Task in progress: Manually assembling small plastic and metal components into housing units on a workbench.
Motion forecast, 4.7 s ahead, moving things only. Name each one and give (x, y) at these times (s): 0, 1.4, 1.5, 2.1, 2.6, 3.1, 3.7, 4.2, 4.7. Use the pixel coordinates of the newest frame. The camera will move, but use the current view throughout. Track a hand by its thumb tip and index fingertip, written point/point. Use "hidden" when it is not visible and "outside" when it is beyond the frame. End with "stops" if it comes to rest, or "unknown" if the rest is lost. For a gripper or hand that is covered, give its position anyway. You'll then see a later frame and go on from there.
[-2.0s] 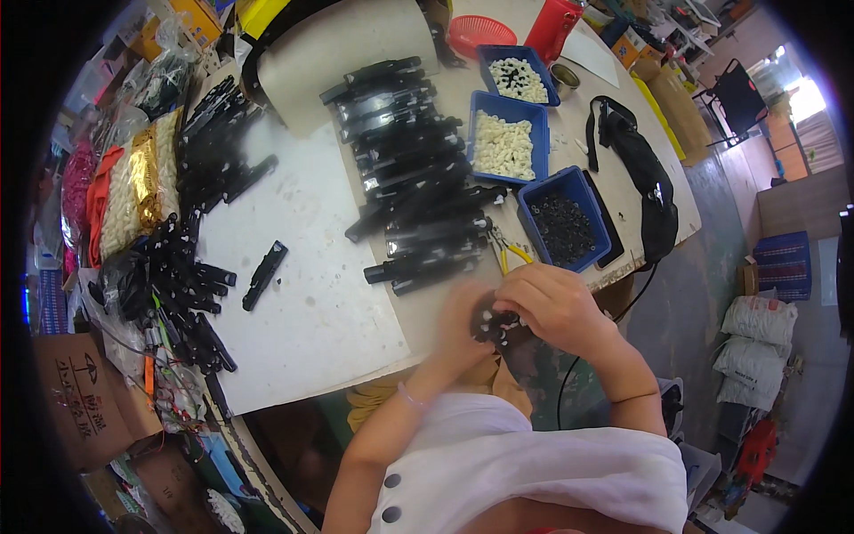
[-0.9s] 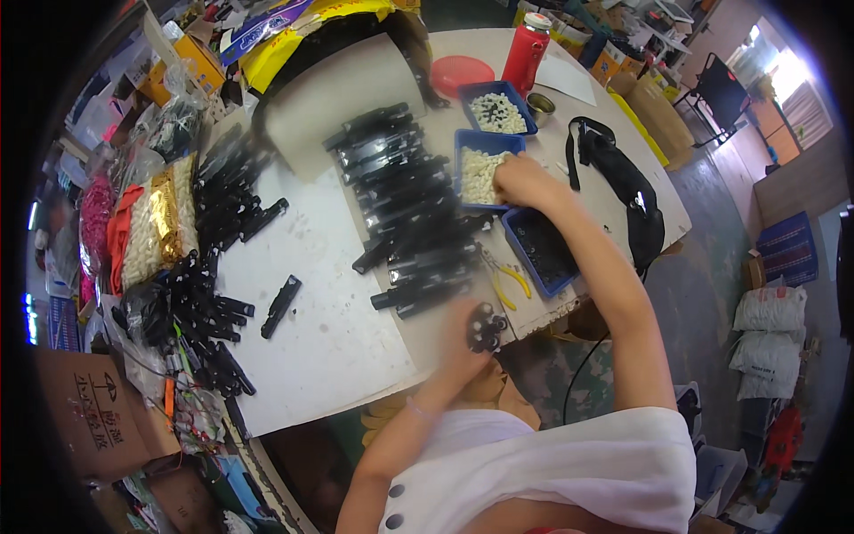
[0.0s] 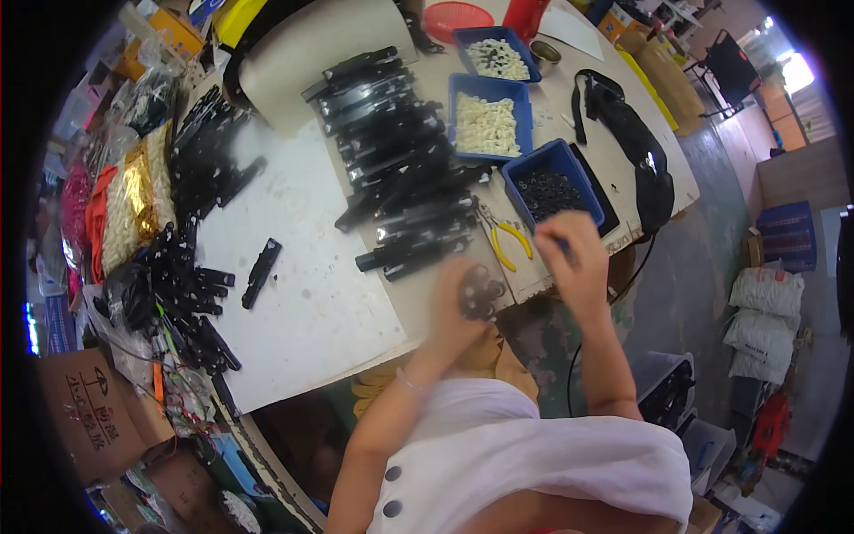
right hand: (538, 236)/(541, 227) (499, 299)/(511, 297) (506, 305)/(512, 301) (501, 250)/(505, 241) (491, 117)/(501, 113) (499, 323)/(502, 308) (516, 315)/(507, 306) (515, 319)/(501, 306) (520, 314)/(509, 304)

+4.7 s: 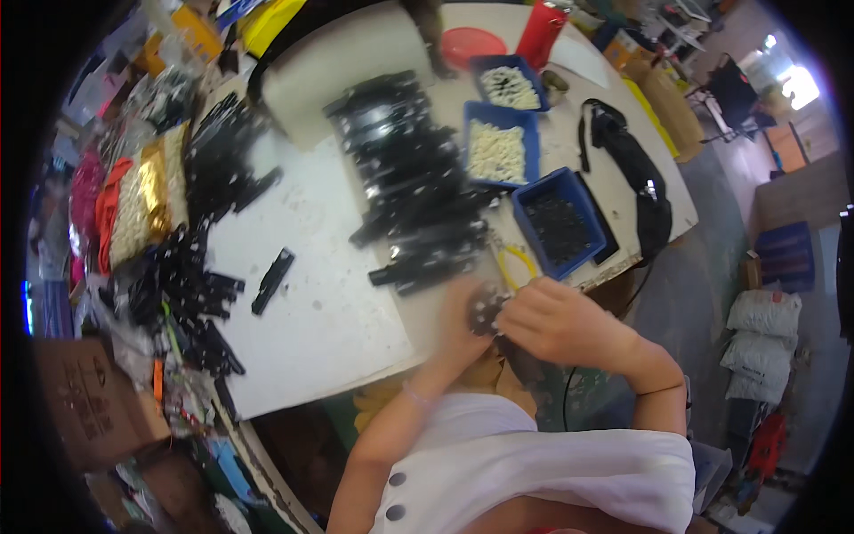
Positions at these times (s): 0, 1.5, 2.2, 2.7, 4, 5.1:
bundle of black plastic housings: (486, 311) (383, 109) (370, 105) stops
bundle of black plastic housings: hidden hidden hidden hidden (217, 223) (400, 323)
left hand: (498, 321)/(478, 281) (425, 129)/(407, 88) (284, 299)/(282, 268) (276, 206)/(273, 185) (229, 230)/(201, 207) (427, 329)/(367, 296)
right hand: (522, 334)/(513, 324) (476, 341)/(488, 337) (417, 359)/(429, 350) (417, 356)/(430, 349) (423, 364)/(432, 357) (382, 359)/(394, 286)

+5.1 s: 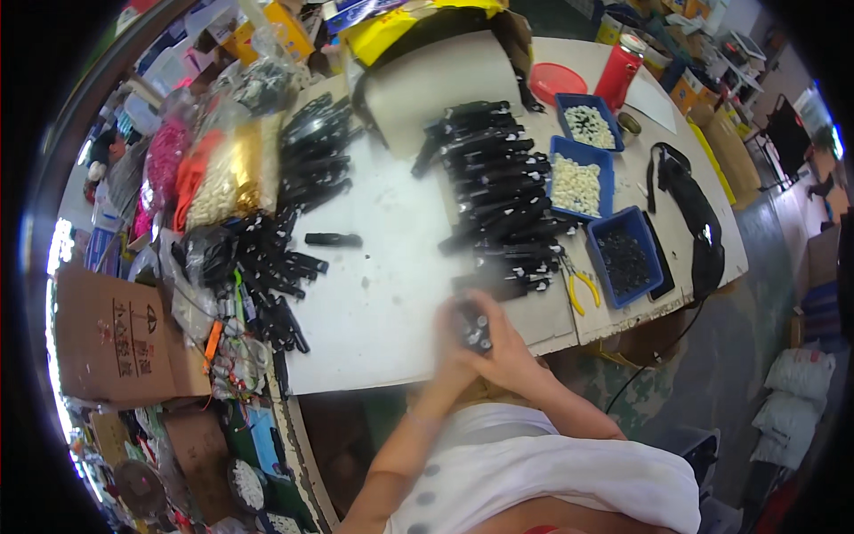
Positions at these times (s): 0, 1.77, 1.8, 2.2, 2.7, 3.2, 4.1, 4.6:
bundle of black plastic housings: (471, 327) (495, 337) (500, 334) (513, 329) (527, 330) (532, 332) stops
left hand: (493, 338)/(444, 299) (521, 332)/(499, 312) (524, 330)/(504, 311) (532, 330)/(515, 307) (539, 330)/(525, 305) (546, 333)/(531, 302) stops
right hand: (450, 357)/(472, 292) (603, 284)/(613, 267) (611, 280)/(620, 266) (620, 263)/(625, 255) (597, 285)/(601, 279) (560, 313)/(553, 300) (572, 312)/(555, 306) (570, 303)/(553, 303)

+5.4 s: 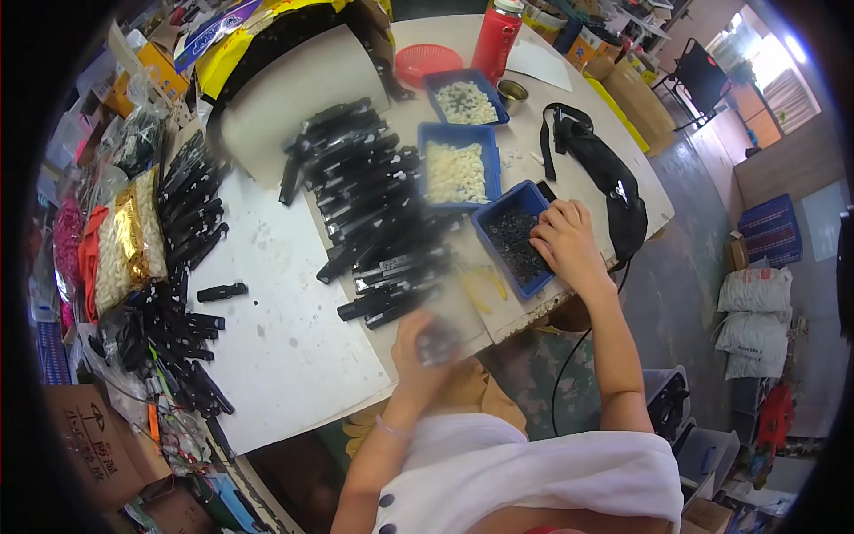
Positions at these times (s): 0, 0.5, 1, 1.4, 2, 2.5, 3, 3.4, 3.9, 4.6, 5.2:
left hand: (449, 336)/(429, 316) (450, 335)/(429, 316) (458, 339)/(434, 314) (460, 338)/(433, 313) (464, 340)/(435, 311) (465, 341)/(437, 312) (465, 341)/(439, 312) (464, 340)/(434, 311) (468, 337)/(438, 312) (468, 340)/(438, 313) (467, 345)/(440, 314)
right hand: (537, 243)/(538, 235) (523, 240)/(525, 233) (508, 273)/(511, 264) (476, 333)/(464, 318) (485, 336)/(468, 330) (494, 323)/(474, 326) (481, 326)/(470, 316) (476, 329)/(461, 320) (485, 334)/(473, 326) (479, 339)/(471, 330) (491, 330)/(474, 331)

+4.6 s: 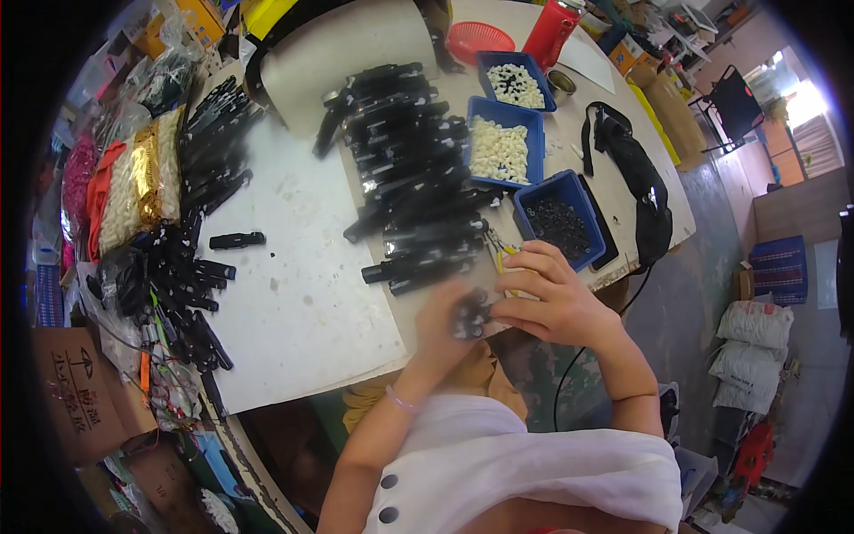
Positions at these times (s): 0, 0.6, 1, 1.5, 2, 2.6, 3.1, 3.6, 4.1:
right hand: (506, 318)/(502, 307) (519, 311)/(505, 309) (576, 220)/(577, 210) (557, 234)/(560, 227) (550, 241)/(554, 234) (486, 301)/(476, 291) (496, 313)/(475, 305) (532, 262)/(519, 251) (558, 239)/(558, 229)

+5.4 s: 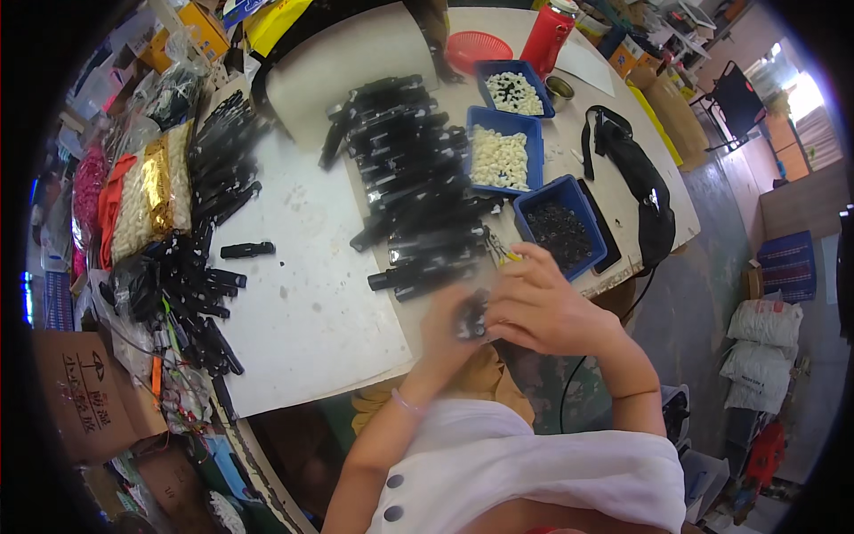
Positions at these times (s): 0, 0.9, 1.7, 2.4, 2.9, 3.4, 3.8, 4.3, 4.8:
right hand: (501, 326)/(503, 316) (512, 331)/(494, 326) (499, 183)/(502, 175) (523, 229)/(511, 225) (491, 337)/(489, 325) (498, 333)/(493, 323) (507, 348)/(505, 334) (494, 152)/(495, 142) (518, 152)/(524, 151)

